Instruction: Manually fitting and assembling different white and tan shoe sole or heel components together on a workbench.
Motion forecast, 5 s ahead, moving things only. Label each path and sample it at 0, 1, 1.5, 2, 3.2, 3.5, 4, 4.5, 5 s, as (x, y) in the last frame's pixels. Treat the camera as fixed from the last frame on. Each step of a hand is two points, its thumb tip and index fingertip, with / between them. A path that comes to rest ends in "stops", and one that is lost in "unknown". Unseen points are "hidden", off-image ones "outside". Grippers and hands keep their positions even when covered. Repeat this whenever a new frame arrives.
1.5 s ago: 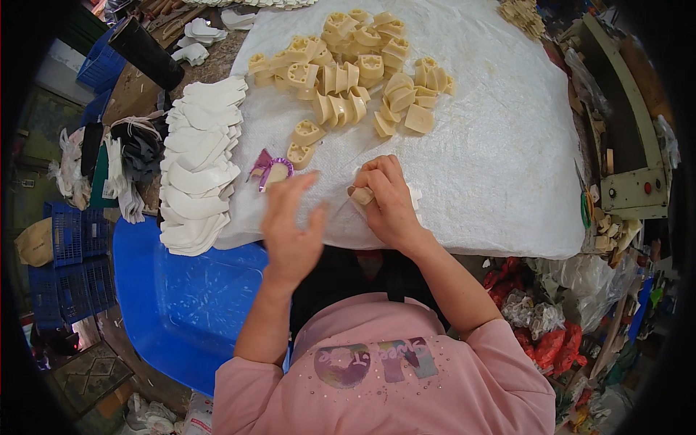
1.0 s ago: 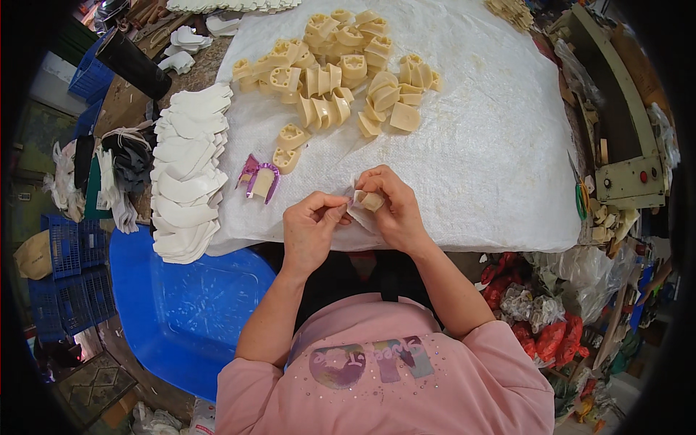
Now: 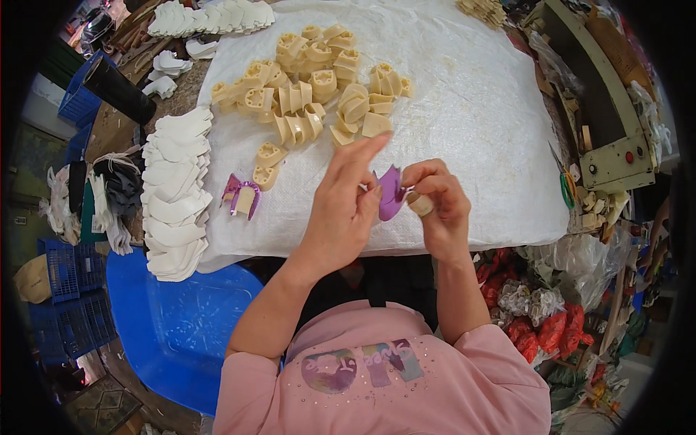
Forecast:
purple and white curved cover strip: (394, 190) (466, 183) (451, 181) (499, 193) (319, 205) (313, 195) (310, 196) (333, 209) (332, 218)
purple and white curved cover strip: (391, 205) (428, 208) (424, 178) (389, 193) (326, 203) stops
white curved cover strip: (386, 198) (358, 200) stops
tan plastic heel block: (376, 124) (376, 124) (376, 124) (376, 124) (377, 121) (377, 133) (392, 135) (380, 222) (369, 237)
left hand: (371, 185)/(380, 149) (332, 209)/(331, 200) (363, 203)/(390, 180) (359, 192)/(384, 161) (312, 219)/(323, 217) (304, 214)/(307, 202) (293, 193)/(308, 190) (304, 209)/(326, 194) (313, 222)/(345, 205)
right hand: (408, 197)/(416, 192) (488, 170)/(492, 169) (474, 176)/(481, 173) (536, 194)/(539, 190) (387, 129)/(376, 112) (393, 152)/(376, 128) (405, 145)/(401, 127) (394, 221)/(396, 205) (375, 232)/(382, 223)

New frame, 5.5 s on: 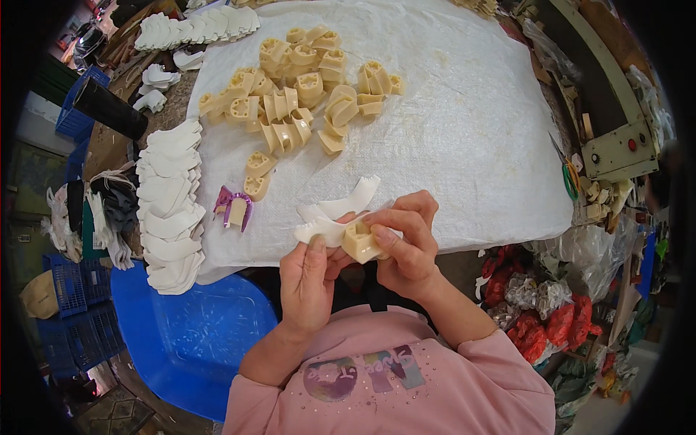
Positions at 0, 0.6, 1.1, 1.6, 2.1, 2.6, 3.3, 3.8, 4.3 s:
purple and white curved cover strip: (324, 231) (339, 231) (343, 239) (350, 242) (356, 253) (370, 228) (358, 254) (363, 262) (344, 243)
tan plastic heel block: (362, 241) (353, 230) (359, 228) (370, 248) (373, 252) (350, 251) (354, 243) (361, 256) (358, 242)
left hand: (312, 237)/(342, 216) (332, 234)/(339, 221) (337, 246)/(342, 222) (358, 248)/(351, 236) (363, 253)/(355, 251) (345, 258)/(341, 261) (344, 252)/(345, 249) (354, 262)/(350, 262) (356, 244)/(349, 236)
right hand: (372, 237)/(369, 230) (372, 245)/(365, 242) (377, 237)/(368, 230) (373, 253)/(368, 245) (370, 258)/(365, 249) (388, 237)/(375, 225) (371, 247)/(358, 240) (360, 255)/(349, 230) (364, 239)/(358, 227)

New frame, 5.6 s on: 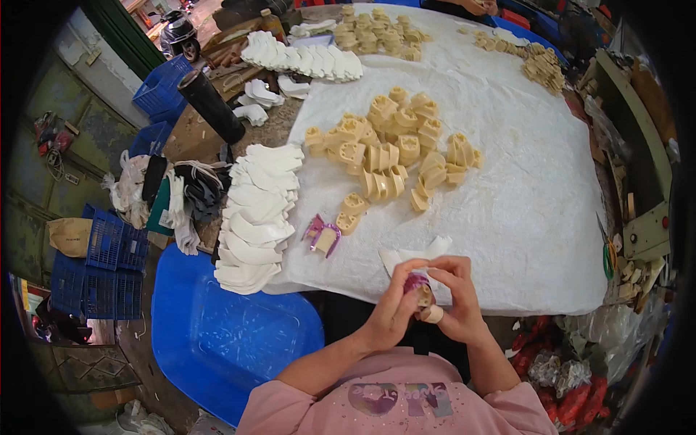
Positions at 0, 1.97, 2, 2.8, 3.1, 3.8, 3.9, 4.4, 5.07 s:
purple and white curved cover strip: (415, 285) (419, 283) (421, 283) (428, 268) (416, 266) (406, 297) (403, 289) (322, 231) (319, 231)
purple and white curved cover strip: (390, 259) (390, 259) (390, 259) (390, 259) (390, 259) (390, 259) (390, 259) (396, 269) (417, 255)
tan plastic heel block: (421, 294) (418, 296) (421, 296) (420, 284) (416, 281) (408, 284) (398, 283) (312, 239) (311, 242)
left hand: (416, 292)/(420, 257) (402, 304)/(416, 272) (402, 305)/(418, 272) (427, 289)/(410, 275) (426, 288)/(408, 273) (408, 289)/(410, 259) (400, 285)/(399, 256) (323, 248)/(314, 218) (420, 294)/(434, 284)
right hand: (420, 305)/(428, 272) (432, 276)/(426, 281) (434, 277)/(429, 282) (439, 264)/(419, 264) (428, 269)/(416, 261) (419, 271)/(415, 258) (410, 270)/(405, 258) (427, 283)/(421, 269) (436, 266)/(433, 256)

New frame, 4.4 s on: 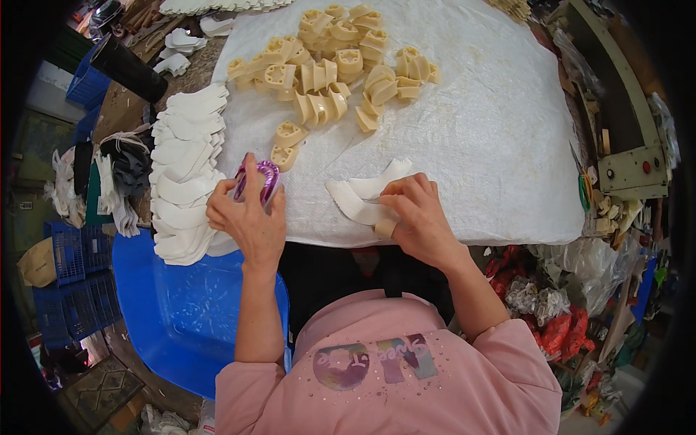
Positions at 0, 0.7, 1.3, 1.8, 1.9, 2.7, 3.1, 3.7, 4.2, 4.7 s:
purple and white curved cover strip: (356, 207) (377, 188) (443, 139) (304, 196) (299, 204) (268, 220) (231, 218) (240, 208) (290, 196) (326, 203)
tan plastic heel block: (289, 135) (289, 135) (289, 135) (289, 135) (289, 135) (289, 135) (289, 135) (291, 141) (408, 138) (426, 135)
tan plastic heel block: (283, 157) (283, 157) (283, 157) (283, 157) (283, 157) (283, 157) (283, 157) (283, 160) (399, 144) (415, 140)
left hand: (269, 194)/(252, 160) (387, 233)/(403, 221) (370, 220)/(379, 201) (303, 208)/(324, 190) (292, 215)/(310, 192) (257, 234)/(273, 210) (221, 231)/(237, 203) (231, 224)/(240, 192) (295, 210)/(301, 177) (335, 211)/(345, 177)
right hand: (394, 220)/(385, 204) (403, 200)/(398, 188) (447, 177)/(448, 163) (348, 196)/(335, 182) (340, 166)/(323, 148) (347, 175)/(330, 165) (336, 213)/(305, 195) (302, 165)/(287, 153) (430, 158)/(394, 125) (422, 143)/(424, 120)

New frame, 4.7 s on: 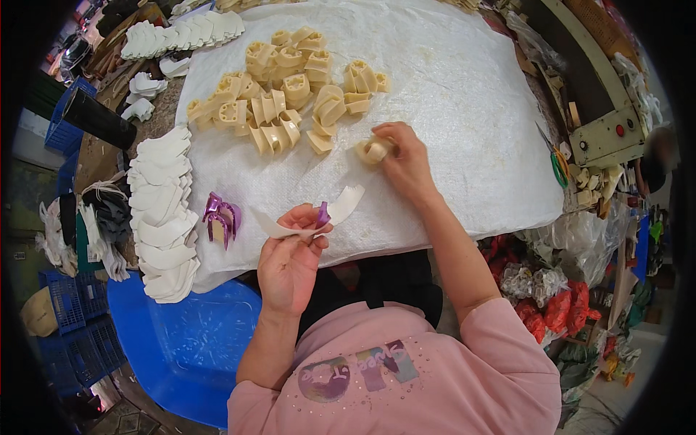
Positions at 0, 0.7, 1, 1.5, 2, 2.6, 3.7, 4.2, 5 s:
purple and white curved cover strip: (291, 228) (292, 222) (296, 221) (306, 228) (303, 236) (314, 237) (324, 256) (349, 233) (342, 242)
tan plastic heel block: (381, 146) (417, 153) (405, 197) (345, 245) (340, 240) (328, 231) (340, 248) (335, 256) (333, 242)
tan plastic heel block: (367, 153) (396, 151) stops
left hand: (298, 235)/(303, 202) (290, 226)/(314, 208) (296, 224)/(315, 202) (310, 240)/(332, 214) (315, 248)/(329, 217) (310, 241)/(314, 223) (330, 249)/(326, 250) (330, 267)/(322, 267) (319, 256)/(320, 254)
right hand: (378, 154)/(376, 132) (427, 162)/(429, 142) (408, 206)/(416, 177) (357, 237)/(353, 231) (354, 236)/(351, 229) (353, 245)/(343, 239) (352, 250)/(340, 244) (364, 226)/(348, 221) (358, 238)/(341, 229)

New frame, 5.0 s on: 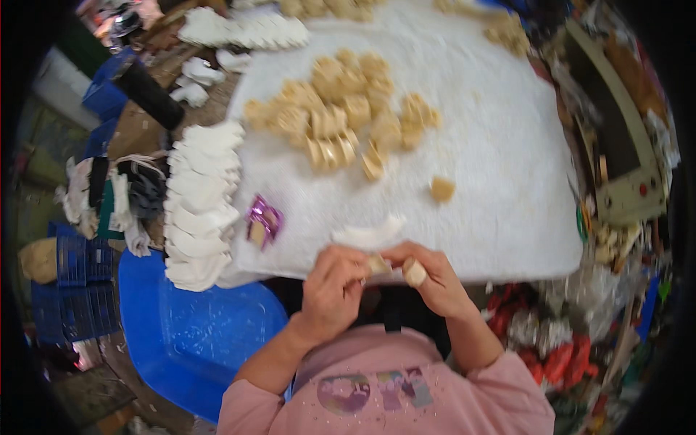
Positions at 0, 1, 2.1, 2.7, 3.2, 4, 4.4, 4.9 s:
purple and white curved cover strip: (383, 266) (364, 263) (383, 278) (381, 274) (380, 270) (379, 260) (388, 259) (388, 251)
tan plastic heel block: (375, 265) (381, 269) (387, 283) (391, 292) (385, 277) (384, 275) (384, 277) (382, 271)
left hand: (358, 275)/(362, 274) (372, 268)/(370, 258) (382, 281)/(392, 246) (389, 291)/(390, 250) (384, 275)/(381, 238) (376, 284)/(384, 249) (394, 286)/(379, 261) (395, 271)/(374, 257)
right hand: (399, 266)/(384, 254) (385, 259)/(384, 254) (379, 298)/(379, 265) (388, 280)/(377, 283) (391, 278)/(378, 258) (394, 252)/(388, 261) (406, 255)/(388, 261) (409, 251)/(384, 244)

